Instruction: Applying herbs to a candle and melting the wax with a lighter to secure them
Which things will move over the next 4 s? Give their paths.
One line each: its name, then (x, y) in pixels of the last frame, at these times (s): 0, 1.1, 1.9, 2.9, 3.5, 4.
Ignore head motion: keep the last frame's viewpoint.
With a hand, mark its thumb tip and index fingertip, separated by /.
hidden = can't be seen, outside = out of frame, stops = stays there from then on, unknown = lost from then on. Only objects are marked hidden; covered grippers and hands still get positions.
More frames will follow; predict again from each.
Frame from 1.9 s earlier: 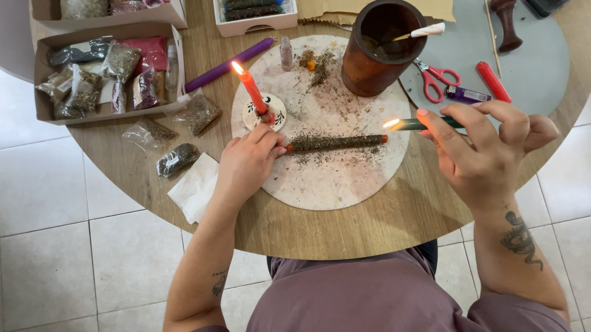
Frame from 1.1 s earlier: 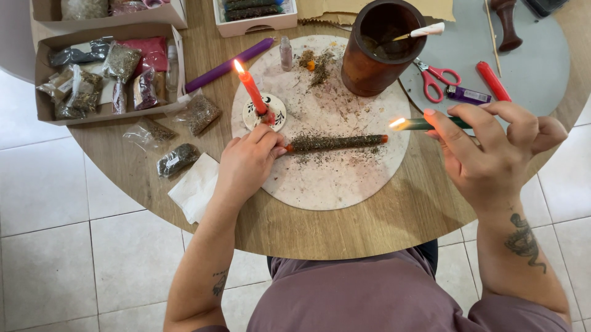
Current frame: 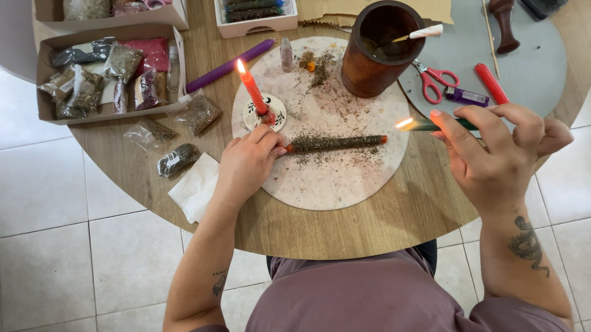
short green candle: (447, 124) (449, 124) (415, 91) (362, 129) (357, 132) (326, 107)
left hand: (282, 148)/(277, 146) (279, 154)/(274, 151) (283, 150)/(276, 149) (373, 137)/(370, 122) (367, 139)/(364, 124) (335, 118)/(327, 105)
right hand: (432, 122)/(437, 115) (457, 127)/(454, 113) (417, 102)/(416, 87) (389, 117)/(392, 106) (413, 100)/(414, 97) (446, 90)/(441, 72)

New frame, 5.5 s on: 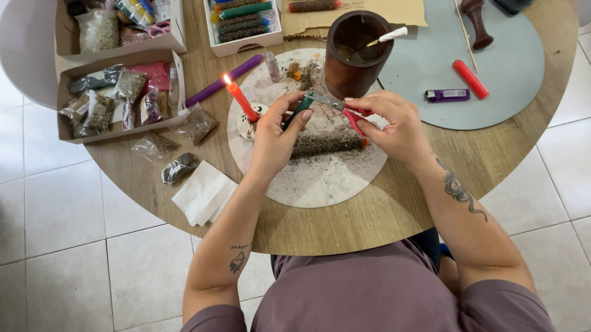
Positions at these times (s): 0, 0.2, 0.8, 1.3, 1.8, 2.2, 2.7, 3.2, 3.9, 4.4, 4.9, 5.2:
herb-coated orange candle: (323, 146) (323, 146) (323, 146) (323, 146) (323, 146) (318, 145) (308, 131) (310, 138) (313, 142) stops
short green candle: (298, 111) (299, 110) (294, 109) (315, 115) (381, 105) stops
pink-handled scissors: (345, 110) (345, 110) (379, 97) (385, 105) (388, 104) stops
left hand: (308, 109)/(306, 95) (308, 110)/(306, 96) (303, 106)/(300, 91) (322, 119)/(311, 104) (301, 130)/(297, 116) (272, 155)/(268, 146) (267, 141)/(261, 135) (267, 147)/(265, 142) (267, 148)/(269, 149) (316, 177)/(291, 132) (330, 186)/(303, 136) (332, 190)/(304, 140)
right hand: (351, 117)/(347, 101) (351, 118)/(347, 103) (392, 106)/(387, 90) (384, 103)/(384, 94) (388, 111)/(393, 97) (365, 143)/(364, 130) (352, 125)/(350, 117) (354, 132)/(352, 126) (357, 137)/(356, 135) (331, 163)/(333, 127) (321, 168)/(327, 129) (321, 174)/(328, 134)

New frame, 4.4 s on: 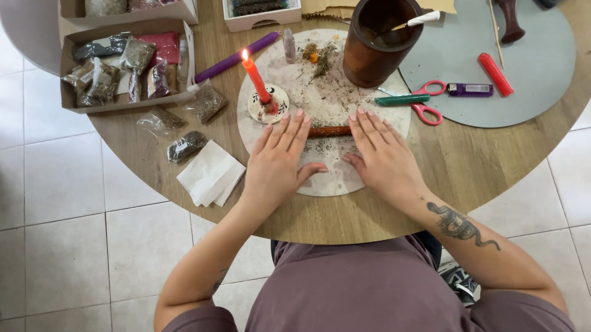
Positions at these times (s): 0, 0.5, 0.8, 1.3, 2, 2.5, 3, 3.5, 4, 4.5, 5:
herb-coated orange candle: (330, 131) (329, 131) (331, 134) (330, 132) (330, 132) (329, 132) (331, 131) (331, 135) (330, 128) (326, 116) (330, 126)
left hand: (329, 168)/(306, 119) (342, 178)/(317, 125) (343, 182)/(318, 128) (343, 181)/(317, 128) (345, 187)/(318, 132) (345, 182)/(318, 129) (345, 177)/(318, 126) (346, 184)/(320, 133) (343, 169)/(318, 119) (278, 133)/(275, 111) (286, 132)/(283, 121)
right hand: (344, 154)/(350, 118) (332, 159)/(343, 119) (332, 165)/(343, 125) (336, 162)/(342, 123) (334, 168)/(341, 128) (336, 165)/(342, 125) (333, 162)/(341, 123) (335, 169)/(343, 130) (336, 155)/(341, 116) (372, 115)/(373, 98) (372, 126)/(378, 114)

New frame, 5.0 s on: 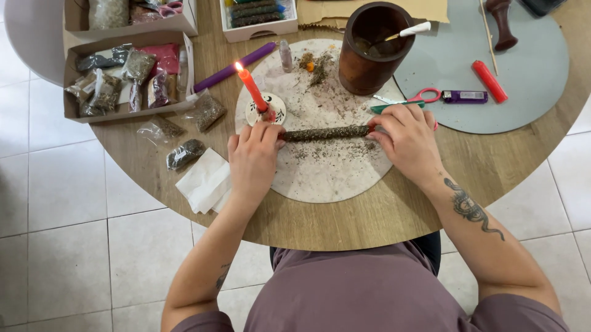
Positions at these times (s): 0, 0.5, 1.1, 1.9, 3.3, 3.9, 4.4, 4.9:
herb-coated orange candle: (326, 134) (328, 132) (333, 131) (333, 132) (327, 77) (331, 75) (329, 78) (326, 77)
left hand: (283, 140)/(279, 129) (336, 170)/(323, 129) (341, 163)/(330, 125) (327, 134)/(325, 128) (331, 93)/(332, 75) (338, 98)/(342, 79) (339, 100)/(341, 83) (331, 86)/(335, 71)
right hand: (368, 133)/(373, 120) (337, 152)/(337, 125) (345, 146)/(342, 128) (340, 129)/(342, 125) (331, 126)/(330, 110) (331, 122)/(332, 107) (329, 126)/(332, 110) (335, 107)/(335, 82)

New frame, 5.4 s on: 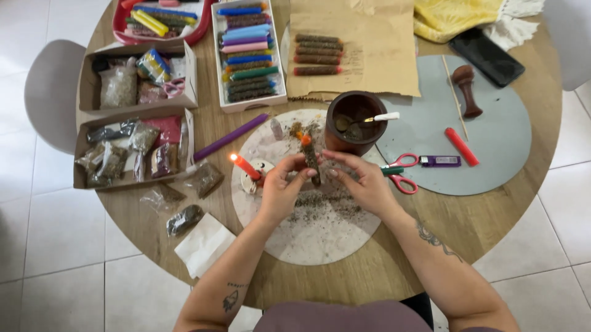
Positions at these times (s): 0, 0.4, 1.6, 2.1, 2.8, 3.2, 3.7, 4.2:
herb-coated orange candle: (310, 160) (298, 155) (312, 166) (309, 170) (314, 162) (309, 157) (313, 152) (316, 145)
left hand: (320, 169)/(314, 157) (304, 163)/(300, 151) (315, 171)/(320, 159) (304, 170)/(316, 162) (311, 175)/(323, 162) (310, 173)/(319, 160) (318, 176)/(324, 162) (323, 177)/(329, 164)
right hand: (328, 171)/(325, 151) (332, 167)/(326, 154) (313, 193)/(313, 179) (311, 198)/(312, 185) (314, 195)/(317, 184) (318, 196)/(320, 184) (315, 188)/(320, 176) (316, 182)/(321, 173)

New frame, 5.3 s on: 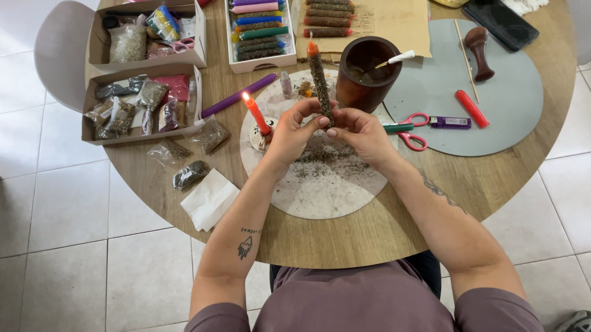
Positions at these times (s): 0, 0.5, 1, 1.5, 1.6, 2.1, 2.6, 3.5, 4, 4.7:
left hand: (326, 115)/(329, 102) (327, 115)/(326, 100) (328, 113)/(320, 99) (325, 115)/(318, 101) (328, 114)/(321, 101) (324, 115)/(317, 106) (331, 121)/(323, 108) (332, 123)/(332, 111) stops
right hand: (326, 131)/(329, 115) (324, 127)/(327, 117) (320, 132)/(321, 117) (322, 128)/(321, 115) (321, 127)/(320, 119) (320, 137)/(321, 119) (321, 132)/(322, 122) (329, 130)/(330, 128) (335, 126)/(327, 127) (332, 127)/(322, 126)

